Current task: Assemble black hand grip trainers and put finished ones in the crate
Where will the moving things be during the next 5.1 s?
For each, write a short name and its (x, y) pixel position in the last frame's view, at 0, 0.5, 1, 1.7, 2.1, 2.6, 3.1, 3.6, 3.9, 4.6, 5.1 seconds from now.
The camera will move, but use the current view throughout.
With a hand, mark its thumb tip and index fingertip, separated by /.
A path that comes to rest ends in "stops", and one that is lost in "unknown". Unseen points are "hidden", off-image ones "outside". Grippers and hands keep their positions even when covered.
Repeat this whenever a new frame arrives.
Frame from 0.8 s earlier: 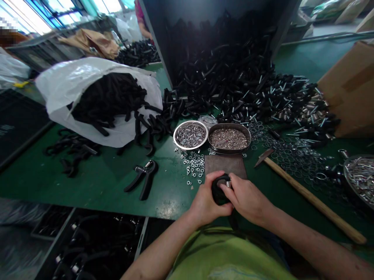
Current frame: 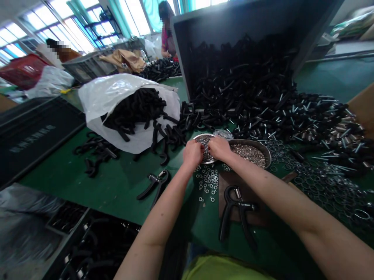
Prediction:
wooden-handled hammer: (321, 215) (321, 215) (321, 215) (344, 235) (310, 241) (312, 263) (346, 260) (339, 239) stops
left hand: (202, 150)/(203, 150) (203, 149)/(204, 148) (224, 188)/(223, 186) (239, 204)/(237, 205) (240, 206)/(236, 206) (229, 212)/(226, 207) (231, 211)/(230, 196) (251, 230)/(245, 212) (229, 189)/(229, 180) (219, 132)/(217, 131) (220, 132)/(220, 131)
right hand: (209, 148)/(210, 150) (220, 153)/(218, 153) (241, 185)/(235, 181) (309, 207)/(316, 205) (274, 207)/(261, 191) (292, 243)/(278, 220) (301, 229)/(292, 208) (252, 154)/(250, 155) (235, 143)/(233, 145) (221, 134)/(223, 134) (228, 130)/(225, 130)

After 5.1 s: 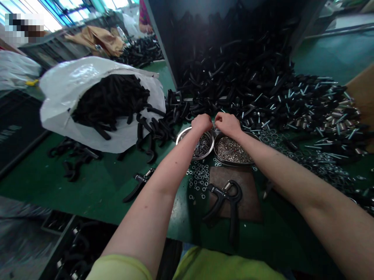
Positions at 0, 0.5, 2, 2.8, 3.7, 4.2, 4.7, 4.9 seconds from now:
black hand grip trainer: (226, 204) (226, 204) (228, 205) (229, 206) (227, 208) (159, 189) (142, 190) (142, 190)
wooden-handled hammer: (328, 234) (328, 234) (333, 232) (293, 232) (321, 274) (315, 235) (312, 213) (314, 208)
left hand: (210, 124)/(210, 123) (220, 185)/(218, 184) (230, 199)/(228, 196) (231, 200)/(227, 194) (218, 218)/(219, 209) (155, 195)/(155, 190) (164, 143)/(167, 140) (186, 118)/(188, 114)
right hand: (218, 122)/(216, 122) (235, 181)/(234, 183) (297, 207)/(304, 204) (268, 205)/(255, 188) (283, 240)/(261, 217) unknown

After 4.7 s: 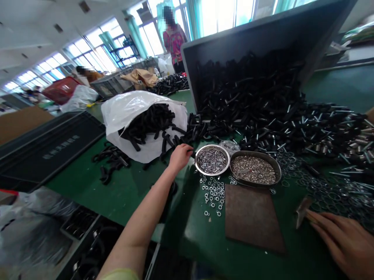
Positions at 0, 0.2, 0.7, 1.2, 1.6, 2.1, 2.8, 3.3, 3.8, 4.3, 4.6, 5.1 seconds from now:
wooden-handled hammer: (345, 245) (345, 239) (370, 244) outside stops
black grip handle with slotted head: hidden hidden (221, 129) (217, 158) (206, 193) (214, 196) (225, 208) (236, 211) (236, 211) (239, 214) (252, 226) (262, 234)
small steel coil spring: hidden hidden hidden hidden (323, 147) (315, 176) (275, 209) (264, 211) (261, 209) (266, 203) (265, 209) (265, 213)
left hand: (187, 155)/(189, 153) (206, 136)/(207, 132) (220, 131)/(219, 127) (224, 175)/(220, 155) (219, 186)/(217, 186) (209, 196)/(218, 193) (241, 201)/(235, 195) (262, 215)/(256, 207) (259, 212)/(254, 206) (258, 212)/(253, 211) (273, 226)/(268, 220) (285, 239)/(273, 236)
right hand: (318, 230)/(304, 213) (309, 219)/(298, 205) (314, 191)/(302, 185) (334, 148)/(331, 148) (324, 146)/(323, 145) (322, 172)/(312, 171) (274, 209)/(267, 206) (267, 218)/(265, 215) (261, 211)/(259, 208) (263, 204)/(261, 198) (262, 210)/(259, 205) (269, 200)/(265, 200)

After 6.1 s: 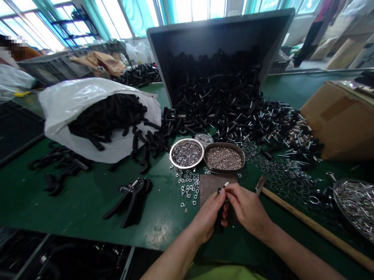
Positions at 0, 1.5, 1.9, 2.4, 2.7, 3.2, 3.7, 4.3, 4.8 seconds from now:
black grip handle with slotted head: (220, 210) (207, 196) (206, 200) (206, 203) (206, 201) (204, 191) (209, 199) stops
small steel coil spring: (226, 185) (199, 175) (196, 177) (199, 177) (199, 177) (206, 172) (217, 189) stops
left hand: (224, 189)/(228, 203) (200, 179)/(204, 182) (200, 183)/(203, 183) (203, 184)/(206, 184) (203, 184)/(207, 184) (216, 195)/(200, 183) (219, 213)/(209, 194) stops
right hand: (230, 193)/(224, 193) (218, 185)/(209, 184) (213, 188)/(208, 180) (217, 186)/(212, 182) (216, 189)/(212, 183) (212, 182)/(212, 192) (187, 163)/(187, 163) (199, 165)/(199, 166) (212, 196)/(208, 196)

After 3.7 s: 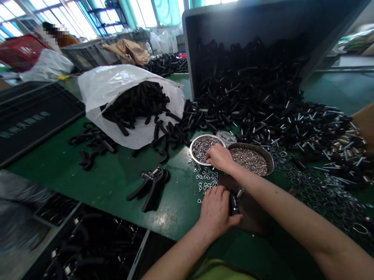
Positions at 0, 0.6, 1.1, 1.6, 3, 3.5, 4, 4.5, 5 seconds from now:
wooden-handled hammer: (353, 253) (353, 253) (353, 253) (353, 253) (353, 253) (353, 253) (363, 261) (343, 246) (328, 246)
small steel coil spring: (240, 193) (240, 193) (240, 192) (240, 192) (238, 185) (244, 192) (250, 197) stops
left hand: (240, 219)/(231, 197) (240, 220)/(231, 197) (238, 217)/(231, 199) (239, 219)/(237, 193) (223, 186)/(234, 192) (249, 211)/(242, 192) (244, 220)/(237, 196) stops
right hand: (208, 160)/(208, 160) (224, 165)/(223, 166) (235, 200)/(230, 199) (227, 139)/(225, 140) (243, 197)/(243, 198) (247, 197)/(241, 194) (294, 213)/(298, 206) (298, 218)/(284, 204) (283, 213)/(274, 198)

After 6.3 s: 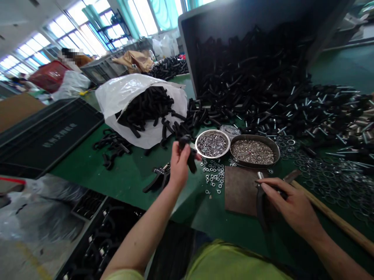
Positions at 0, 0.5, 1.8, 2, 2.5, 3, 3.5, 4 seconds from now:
black grip handle with slotted head: (261, 207) (265, 220) (256, 218) (254, 219) (249, 211) stops
black grip handle with hooked head: (188, 152) (237, 188) (240, 200) (239, 201) (235, 192) (230, 198) stops
small steel coil spring: (260, 177) (258, 180) (254, 193) (253, 194) (246, 187) (242, 184) stops
left hand: (189, 146)/(190, 147) (271, 212)/(244, 180) (258, 220)/(244, 182) (256, 220)/(243, 183) (245, 199)/(239, 176) (212, 142)/(213, 143) (216, 145)/(215, 145) (219, 144)/(217, 146)
right hand: (264, 187)/(258, 185) (260, 195)/(255, 194) (250, 196)/(253, 200) (249, 196)/(252, 199) (244, 187)/(251, 191) (216, 141)/(217, 141) (229, 153)/(227, 153) (244, 176)/(239, 174)

